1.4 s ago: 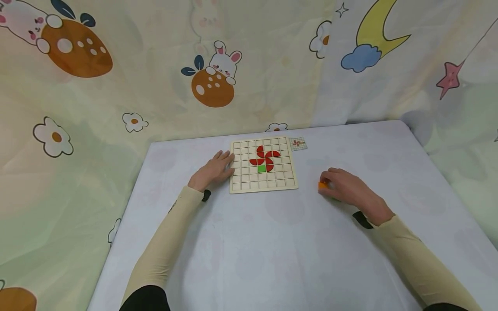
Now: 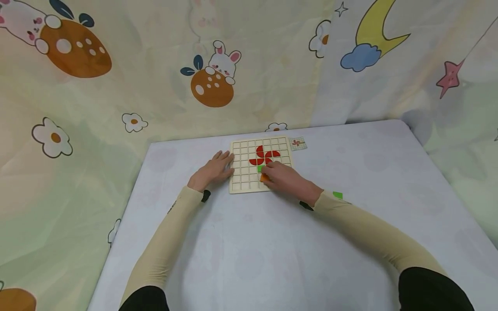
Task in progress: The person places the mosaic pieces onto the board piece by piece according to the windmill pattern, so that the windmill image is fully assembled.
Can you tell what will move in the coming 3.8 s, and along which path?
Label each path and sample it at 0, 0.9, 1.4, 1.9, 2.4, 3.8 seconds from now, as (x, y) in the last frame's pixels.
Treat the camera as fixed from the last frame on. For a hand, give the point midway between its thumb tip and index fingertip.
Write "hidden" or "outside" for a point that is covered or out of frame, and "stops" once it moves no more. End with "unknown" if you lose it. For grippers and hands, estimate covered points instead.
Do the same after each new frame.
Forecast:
green square mosaic piece: (338, 195) (338, 195) (338, 196) (338, 196) (338, 197) (317, 190)
right hand: (265, 180) (263, 178) (272, 181) (308, 193) (339, 199) (320, 194)

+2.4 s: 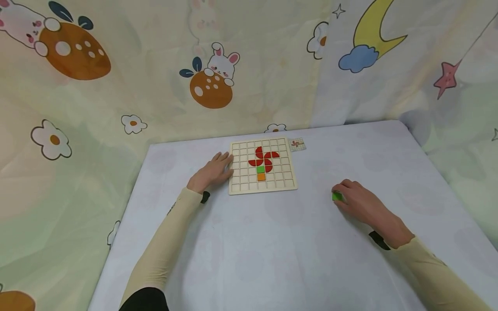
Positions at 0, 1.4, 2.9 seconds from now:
green square mosaic piece: (337, 197) (316, 191) (261, 187)
right hand: (338, 200) (319, 195) (262, 189)

